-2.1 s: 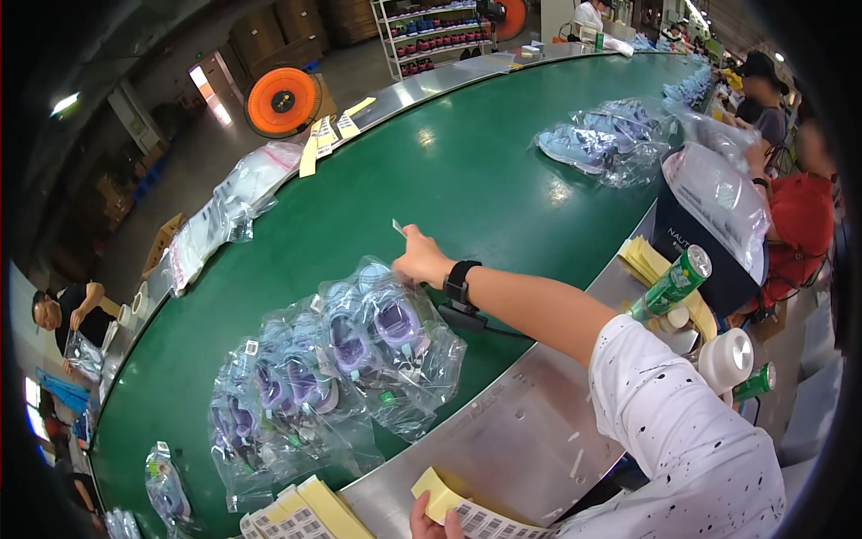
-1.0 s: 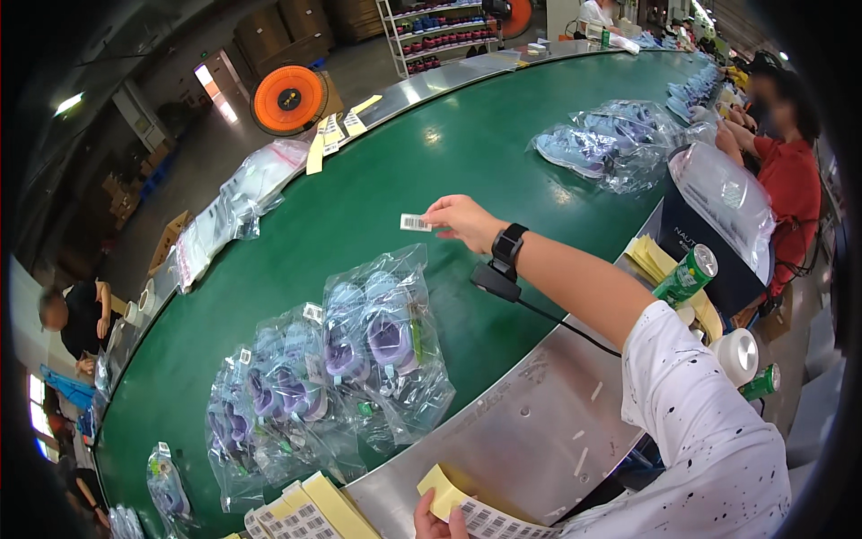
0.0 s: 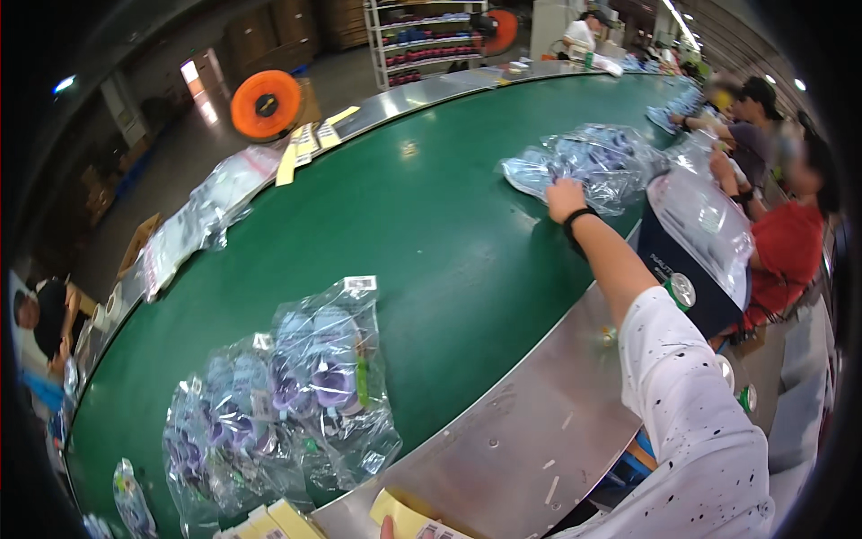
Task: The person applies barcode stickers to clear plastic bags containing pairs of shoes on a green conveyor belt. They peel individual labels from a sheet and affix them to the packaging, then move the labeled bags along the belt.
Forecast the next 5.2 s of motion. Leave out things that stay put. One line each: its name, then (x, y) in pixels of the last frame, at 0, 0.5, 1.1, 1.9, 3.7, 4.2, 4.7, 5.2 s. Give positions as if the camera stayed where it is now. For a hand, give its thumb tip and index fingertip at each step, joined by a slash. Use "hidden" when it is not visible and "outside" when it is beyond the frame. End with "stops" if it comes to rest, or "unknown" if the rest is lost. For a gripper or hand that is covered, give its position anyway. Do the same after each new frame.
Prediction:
yellow barcode label strip: (418, 523) (408, 507) (447, 537) (465, 537) (444, 525) (474, 532) outside outside
bagged pair of blue shoes: (545, 175) (311, 412) stops
bagged pair of blue shoes: hidden (583, 164) (583, 164) (583, 164) (583, 164) (529, 224) (411, 363) (411, 363)
white barcode sticker: hidden hidden hidden (438, 292) (364, 294) stops
left hand: (429, 534)/(390, 517) (430, 532)/(418, 520) outside/(446, 538) (420, 531)/(389, 512) (419, 538)/(394, 525) (421, 533)/(390, 517) (442, 536)/(431, 526) (451, 535)/(423, 516)
right hand: (546, 196)/(546, 193) (397, 443)/(384, 435) (468, 530)/(465, 527) (456, 288)/(454, 286) (492, 200)/(492, 196) (491, 236)/(485, 235) (465, 525)/(458, 518) (478, 518)/(474, 513)

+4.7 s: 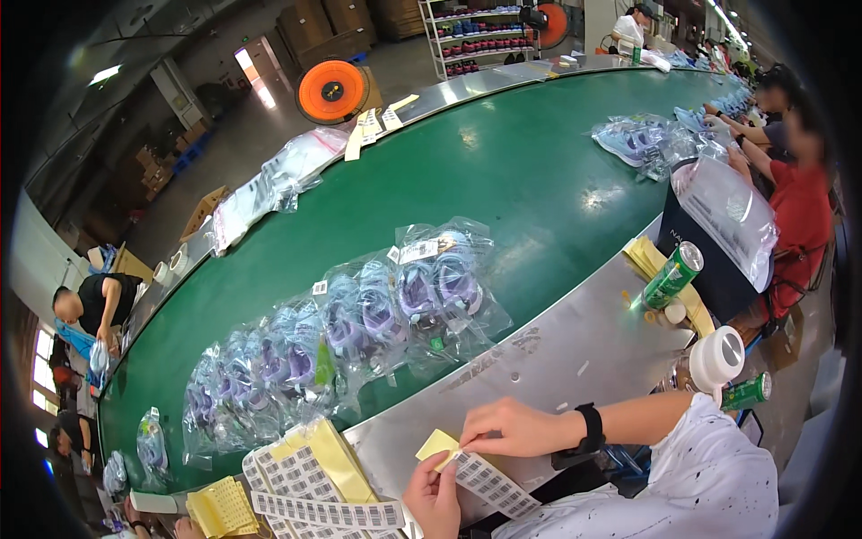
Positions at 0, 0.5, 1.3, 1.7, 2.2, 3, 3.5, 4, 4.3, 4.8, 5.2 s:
yellow barcode label strip: (482, 476) (489, 476) (485, 465) (485, 467) (487, 468) (490, 467) (468, 457) (447, 446) (471, 470) (483, 481) (465, 466)
bagged pair of blue shoes: (442, 286) (442, 286) (442, 286) (442, 286) (442, 286) (384, 286) (341, 289) stops
bagged pair of blue shoes: (629, 140) (629, 140) (629, 140) (629, 140) (629, 140) (629, 140) (629, 140) (579, 171) (404, 253) stops
white barcode sticker: (450, 459) (459, 453) (474, 381) (457, 245) (440, 248) (368, 230) (368, 230) (368, 230) hidden hidden hidden
white barcode sticker: hidden hidden hidden hidden hidden hidden hidden hidden hidden (452, 459) (433, 351)
left hand: (452, 466)/(444, 454) (460, 465)/(439, 441) (462, 454)/(433, 429) (451, 452)/(425, 436) (452, 456)/(429, 439) (452, 455)/(434, 440) (440, 464)/(419, 450) (446, 460)/(420, 445) (440, 460)/(422, 445) (458, 464)/(447, 451) (441, 455)/(418, 438)
right hand: (473, 450)/(468, 445) (485, 443)/(483, 438) (502, 356)/(504, 358) (471, 241)/(467, 245) (451, 244)/(447, 245) (387, 304)/(383, 284) (565, 174)/(567, 172) (547, 185)/(544, 185) (434, 369)/(426, 362) (478, 453)/(478, 448) (462, 320)/(465, 324)

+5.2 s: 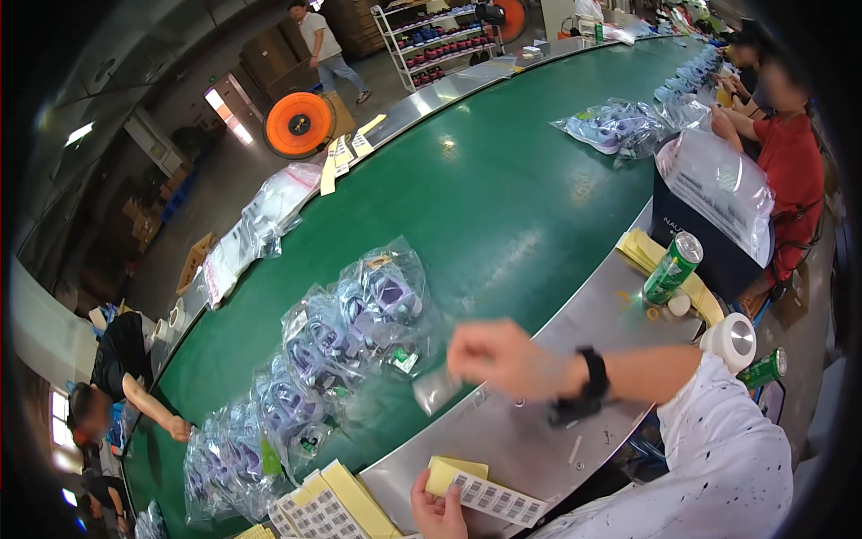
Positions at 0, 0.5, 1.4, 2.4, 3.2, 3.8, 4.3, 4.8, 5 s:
yellow barcode label strip: (485, 493) (475, 488) (469, 487) hidden (452, 503) (495, 518) (496, 510) (476, 482) (476, 484)
bagged pair of blue shoes: (599, 129) (599, 129) (599, 129) (588, 140) (366, 323) stops
white barcode sticker: (435, 391) (398, 241) (377, 265) (356, 282) (356, 282) hidden hidden hidden hidden
white barcode sticker: hidden hidden hidden hidden hidden (472, 480) (469, 486) (413, 224) (409, 212)
left hand: (459, 486)/(435, 470) (461, 501)/(443, 489) (464, 504)/(444, 493) (443, 516)/(428, 501) (438, 504)/(420, 487) (462, 511)/(458, 497) (474, 497)/(461, 484) (441, 483)/(422, 469) (444, 486)/(424, 472)
right hand: (459, 360)/(463, 362) (402, 235)/(408, 237) (385, 263)/(394, 249) (606, 168)/(606, 165) (413, 386)/(403, 381) (484, 488)/(481, 481) (488, 483)/(489, 480) (428, 257)/(428, 238) (407, 250)/(416, 221)

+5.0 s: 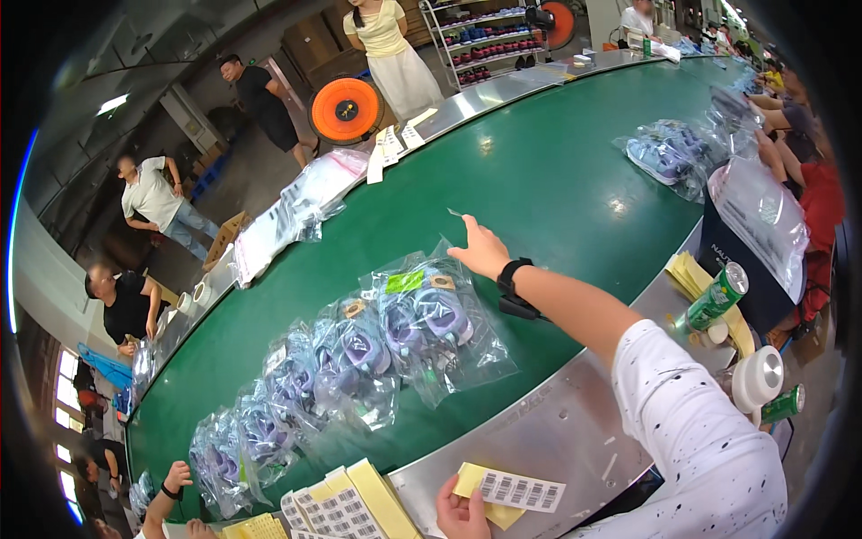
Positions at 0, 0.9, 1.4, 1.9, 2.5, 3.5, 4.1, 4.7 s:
bagged pair of blue shoes: (660, 154) (660, 154) (660, 154) (660, 154) (618, 197) (475, 311) (475, 311) (466, 315)
white barcode sticker: (455, 213) (448, 247) (436, 259) (408, 276) stops
white barcode sticker: hidden hidden hidden hidden hidden (499, 487) (478, 209) (487, 211)
left hand: (477, 491)/(457, 477) (481, 502)/(463, 487) (481, 504)/(464, 490) (471, 499)/(453, 485) (480, 490)/(458, 475) (506, 495)/(484, 476) (492, 486)/(475, 470) (498, 490)/(482, 475)
right hand: (455, 251)/(466, 222) (454, 239)/(455, 245) (441, 254)/(441, 258) (519, 199)/(518, 198) (588, 207)/(586, 204) (524, 476)/(521, 472) (496, 230)/(496, 213) (491, 243)/(492, 217)

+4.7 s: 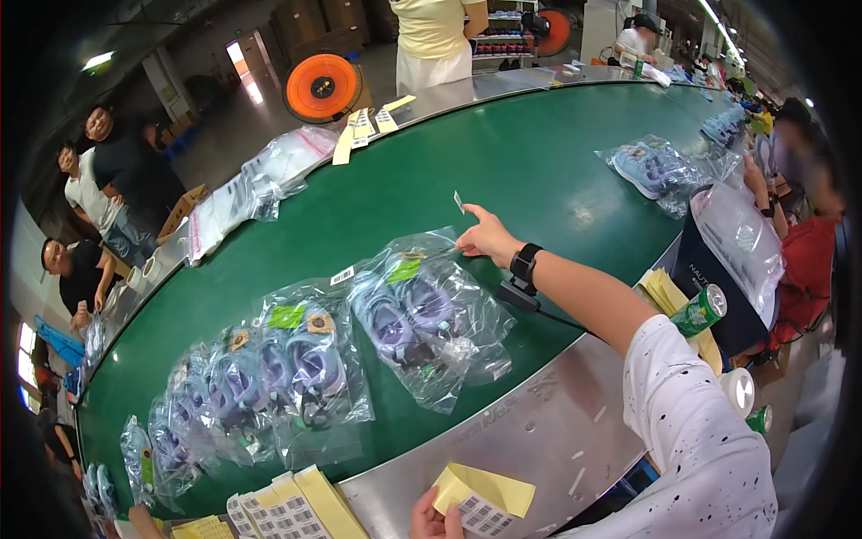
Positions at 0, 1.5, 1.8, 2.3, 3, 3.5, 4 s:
yellow barcode label strip: (482, 501) (479, 496) (480, 498) (482, 501) (467, 523) (476, 528) (483, 502)
bagged pair of blue shoes: (424, 313) (284, 379) stops
bagged pair of blue shoes: (644, 167) (644, 167) (644, 167) (626, 178) (459, 310) stops
white barcode sticker: (459, 202) (443, 231) (303, 285) stops
white barcode sticker: hidden hidden hidden hidden hidden (458, 511) (516, 334)
left hand: (454, 507)/(437, 489) (444, 509)/(430, 493) (440, 512)/(424, 496) (454, 510)/(433, 494) (457, 525)/(448, 508) (458, 518)/(452, 504) (462, 507)/(431, 487)
right hand: (459, 237)/(462, 210) (407, 236)/(414, 219) (474, 193)/(475, 184) (608, 195)/(606, 194) (482, 511)/(482, 504) (489, 510)/(490, 503) (548, 332)/(544, 321)

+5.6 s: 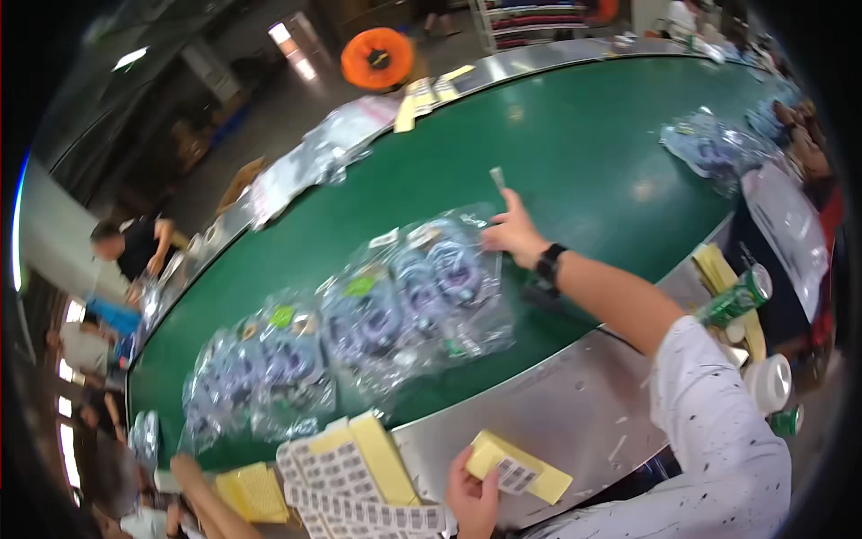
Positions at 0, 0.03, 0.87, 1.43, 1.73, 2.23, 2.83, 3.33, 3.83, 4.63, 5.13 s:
yellow barcode label strip: (517, 469) (519, 468) (516, 476) (517, 478) (518, 477) (518, 472) hidden hidden (530, 494) (515, 471) (514, 482)
bagged pair of blue shoes: (703, 146) (703, 146) (703, 146) (703, 146) (703, 146) (703, 146) (683, 175) (488, 273) stops
white barcode sticker: (498, 178) (511, 171) (501, 191) (498, 193) (497, 201) (486, 206) stops
white barcode sticker: hidden hidden hidden hidden hidden hidden hidden hidden (520, 472) (514, 172) (528, 178)
left hand: (498, 466)/(472, 445) (498, 467)/(471, 445) (491, 476)/(473, 459) (491, 482)/(475, 464) (495, 479)/(477, 460) (490, 472)/(472, 453) (493, 469)/(471, 451) (490, 467)/(481, 453) (515, 478)/(515, 467) (500, 458)/(484, 440) (489, 467)/(474, 445)
right hand: (491, 227)/(510, 190) (489, 228)/(509, 188) (484, 211)/(485, 218) (474, 217)/(471, 220) (468, 223)/(467, 225) (567, 171)/(562, 160) (665, 175)/(664, 177) (522, 449)/(513, 438) (540, 466)/(536, 462) (504, 194)/(516, 176) (528, 200)/(536, 180)

